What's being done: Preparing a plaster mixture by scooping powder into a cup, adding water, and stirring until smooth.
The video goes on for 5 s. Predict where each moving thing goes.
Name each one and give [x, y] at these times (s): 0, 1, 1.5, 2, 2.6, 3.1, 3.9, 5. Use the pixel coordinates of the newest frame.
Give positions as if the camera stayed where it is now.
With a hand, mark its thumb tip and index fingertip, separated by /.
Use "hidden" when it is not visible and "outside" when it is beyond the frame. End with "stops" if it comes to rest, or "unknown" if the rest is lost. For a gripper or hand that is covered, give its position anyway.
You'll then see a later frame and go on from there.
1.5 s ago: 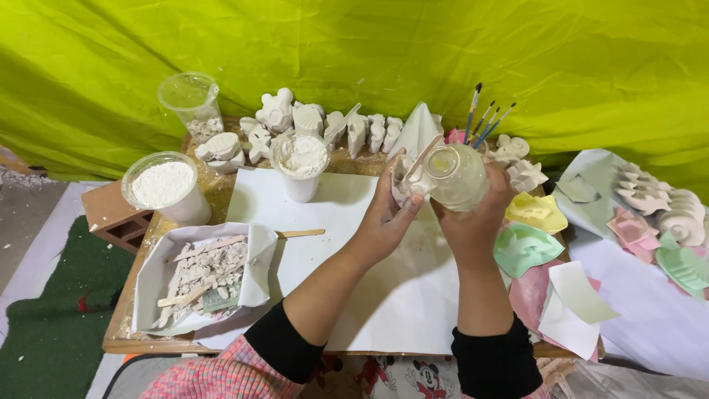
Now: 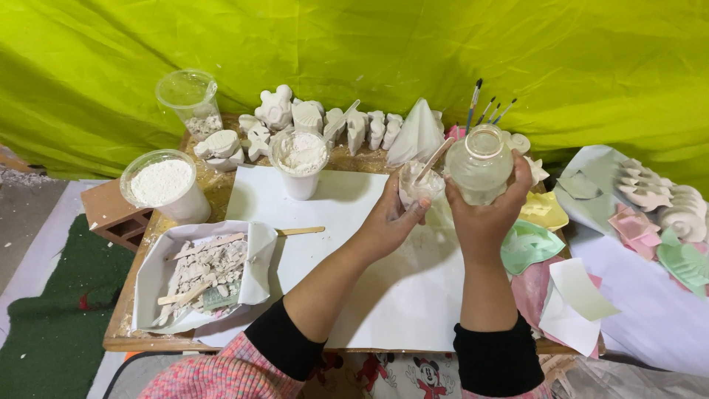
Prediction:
clear water bottle: [481, 170] [501, 170] [506, 166] stops
small clear plastic mixing cup: [420, 186] [412, 192] [418, 199] [418, 197] [414, 197] stops
wooden stirring stick: [433, 160] [431, 170] [438, 185] [438, 189] [437, 194] [432, 190] [434, 190] [431, 195]
left hand: [429, 198]/[413, 166] [429, 210]/[414, 183] [429, 223]/[422, 192] [427, 222]/[423, 190] [424, 220]/[419, 191] [425, 225]/[423, 198] [419, 221]/[418, 194] [420, 220]/[420, 192]
right hand: [443, 179]/[514, 153] [505, 175]/[512, 162] [434, 184]/[441, 170] [438, 186]/[439, 185] [437, 190]/[438, 191] [427, 186]/[430, 186] [431, 186]/[432, 185] [424, 194]/[424, 193]

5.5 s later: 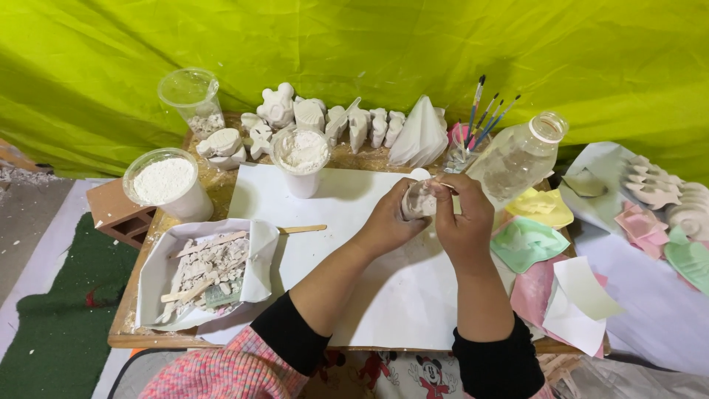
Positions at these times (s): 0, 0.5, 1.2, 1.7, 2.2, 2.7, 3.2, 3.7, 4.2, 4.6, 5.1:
wooden stirring stick: [440, 186] [438, 190] [437, 191] [430, 193] [438, 189] [432, 192] [427, 196] [432, 195] [443, 192] [423, 200] [440, 189]
right hand: [434, 183]/[435, 182] [432, 185]/[432, 187] [429, 184]/[432, 187] [417, 191]/[424, 190] [429, 185]/[431, 187] [420, 193]/[423, 196] [415, 194]/[416, 196] [422, 189]/[422, 190] [432, 193]/[431, 195] [414, 200]/[412, 202] [431, 183]/[432, 187]

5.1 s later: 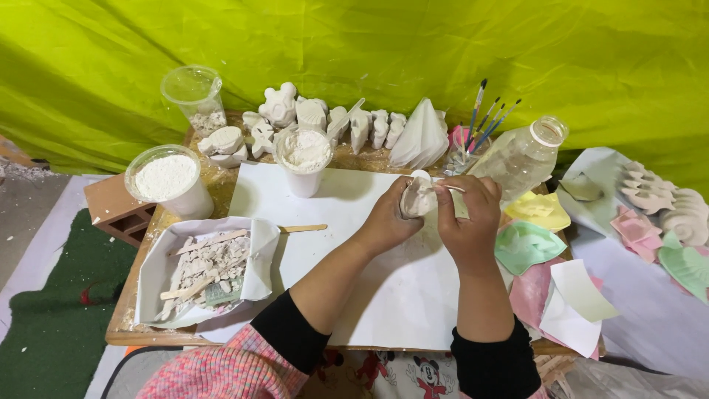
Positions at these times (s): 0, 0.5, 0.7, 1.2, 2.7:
wooden stirring stick: [443, 187] [429, 195] [442, 191] [427, 199] [433, 190]
right hand: [435, 182]/[436, 185] [421, 196]/[422, 199] [433, 188]/[434, 190] [416, 196]/[418, 200] [424, 185]/[427, 187]

